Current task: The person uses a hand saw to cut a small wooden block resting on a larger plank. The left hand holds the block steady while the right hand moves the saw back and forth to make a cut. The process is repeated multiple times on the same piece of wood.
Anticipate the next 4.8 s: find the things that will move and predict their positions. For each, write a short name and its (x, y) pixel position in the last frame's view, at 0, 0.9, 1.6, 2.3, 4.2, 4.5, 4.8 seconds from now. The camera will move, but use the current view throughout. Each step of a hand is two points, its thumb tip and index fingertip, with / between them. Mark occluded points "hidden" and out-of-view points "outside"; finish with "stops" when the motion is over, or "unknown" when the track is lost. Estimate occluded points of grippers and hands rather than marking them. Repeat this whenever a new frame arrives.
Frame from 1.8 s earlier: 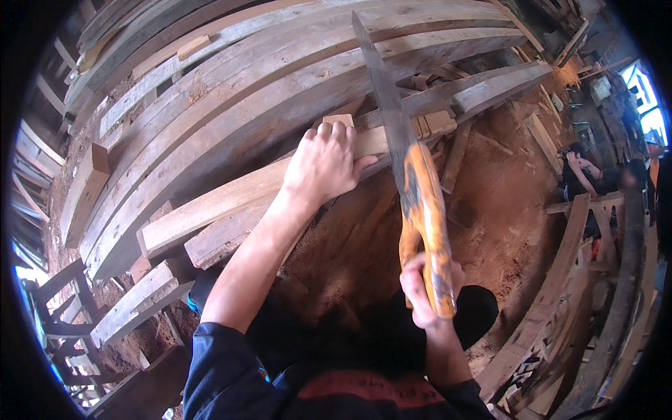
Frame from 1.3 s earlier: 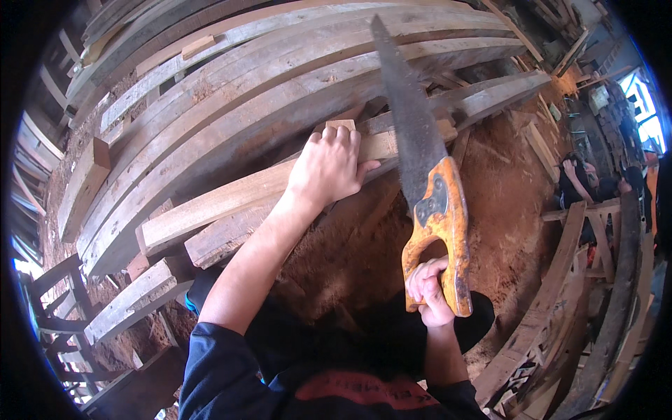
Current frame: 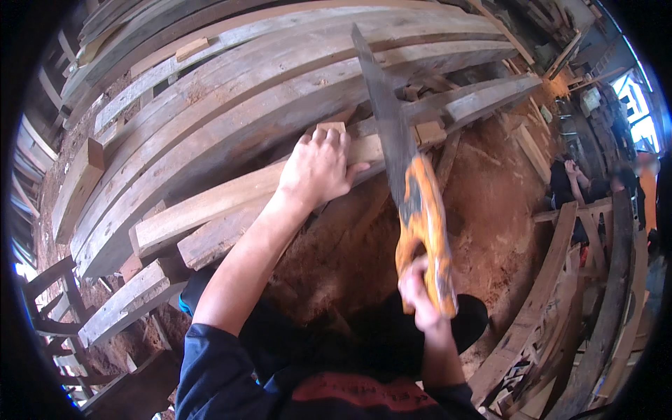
hand saw with orange handle: (410, 181) (403, 176) (407, 185) (450, 183) (438, 175) stops
right hand: (406, 270)/(409, 272) (394, 263)/(400, 259) (398, 277)/(402, 284) (445, 279)/(444, 278) (429, 267)/(432, 268) stops

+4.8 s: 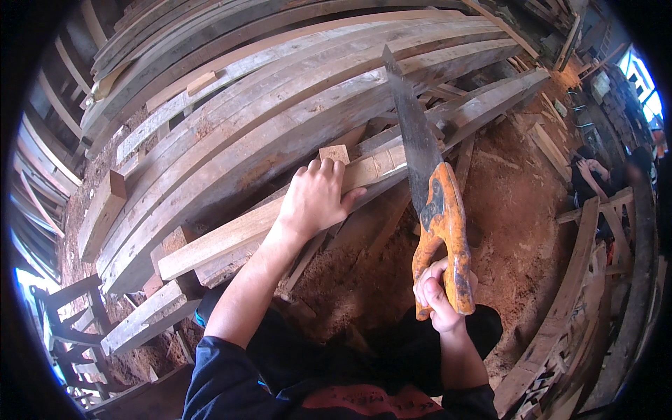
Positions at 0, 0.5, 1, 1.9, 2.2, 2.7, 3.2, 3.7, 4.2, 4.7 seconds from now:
light wooden beam with saw cuts: (281, 213) (281, 213) (281, 212) (307, 201) stops
left hand: (363, 191)/(333, 172) (363, 191)/(332, 173) (364, 190)/(333, 173) (152, 271)/(93, 51) outside outside outside unknown
right hand: (420, 282)/(426, 283) (420, 281)/(426, 285) (417, 283)/(423, 284) (403, 284)/(419, 284) (411, 281)/(425, 281) (415, 283)/(426, 281) (412, 284)/(426, 281) (410, 280)/(423, 280) (412, 281)/(424, 282) (420, 280)/(429, 281)

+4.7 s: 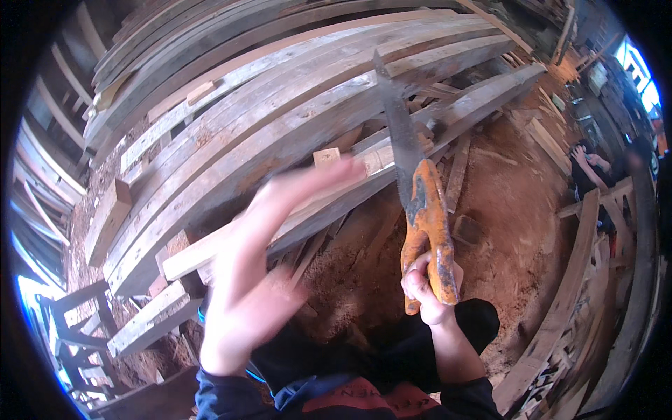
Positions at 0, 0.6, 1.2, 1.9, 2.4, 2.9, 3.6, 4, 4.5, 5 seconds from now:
hand saw with orange handle: (417, 184) (416, 186) (391, 190) (382, 194) (381, 196) (376, 203) (378, 214) (381, 208) (360, 176) (367, 190)
light wooden beam with saw cuts: (304, 204) (264, 218) (260, 219) (261, 218) (261, 218) (267, 221) stops
left hand: (334, 298)/(337, 177) (322, 205)/(306, 180) (338, 199)/(312, 181) (337, 197)/(314, 179) (339, 196)/(313, 179) (344, 193)/(316, 181) (341, 199)/(315, 187) (342, 194)/(316, 180) stops
right hand: (405, 276)/(415, 276) (450, 272)/(441, 272) (413, 302)/(412, 297) (405, 297)/(403, 292) (398, 299)/(399, 300) (372, 296)/(380, 304) (374, 318)/(382, 317) (373, 301)/(380, 299) (359, 255)/(368, 261) (359, 285)/(369, 287)

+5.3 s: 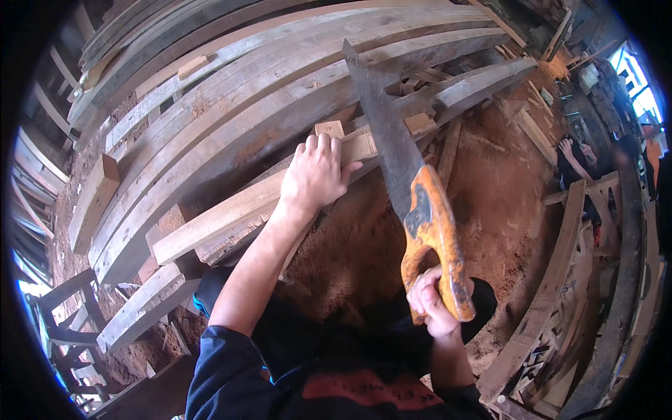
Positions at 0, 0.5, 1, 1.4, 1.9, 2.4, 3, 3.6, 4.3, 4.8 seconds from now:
hand saw with orange handle: (414, 187) (429, 153) (425, 152) stops
right hand: (418, 287)/(420, 289) (443, 237)/(443, 238) (434, 244)/(436, 244) (430, 246)/(433, 245) stops

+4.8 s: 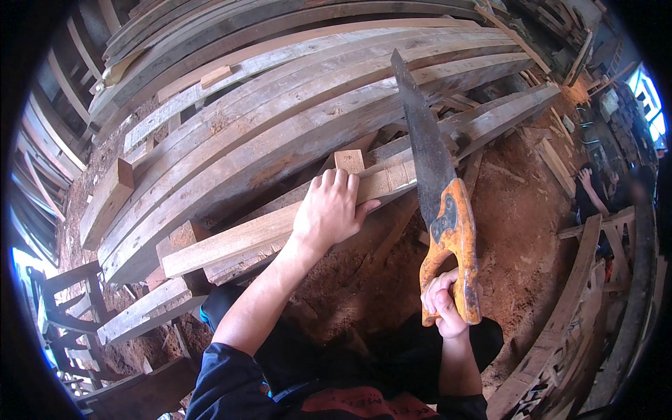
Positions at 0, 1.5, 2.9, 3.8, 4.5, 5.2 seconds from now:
hand saw with orange handle: (441, 193) (425, 202) (426, 207) (407, 181) (407, 194) (430, 231)
right hand: (436, 294)/(439, 289) (431, 313)/(435, 309) (446, 301)/(442, 303) (397, 258)/(406, 267) (388, 279)/(398, 284) (427, 324)/(430, 322)

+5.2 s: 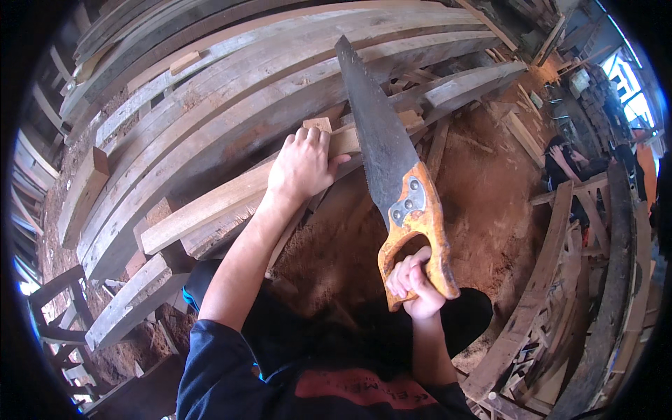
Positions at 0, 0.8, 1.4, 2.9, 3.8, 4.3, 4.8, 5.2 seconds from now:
hand saw with orange handle: (400, 181) (398, 178) (392, 174) (377, 141) (406, 187) (422, 160) (421, 162) (430, 170)
left hand: (345, 157)/(320, 142) (341, 162)/(313, 144) (345, 161)/(318, 147) (343, 160)/(319, 145) (342, 152)/(319, 136) (342, 153)/(319, 136) (336, 163)/(319, 141) (331, 158)/(318, 140)
right hand: (408, 272)/(410, 271) (407, 267)/(413, 267) (397, 274)/(401, 276) (370, 239)/(382, 245) (409, 305)/(415, 291) (434, 256)/(435, 254) (427, 252)/(429, 254) (442, 264)/(443, 261)

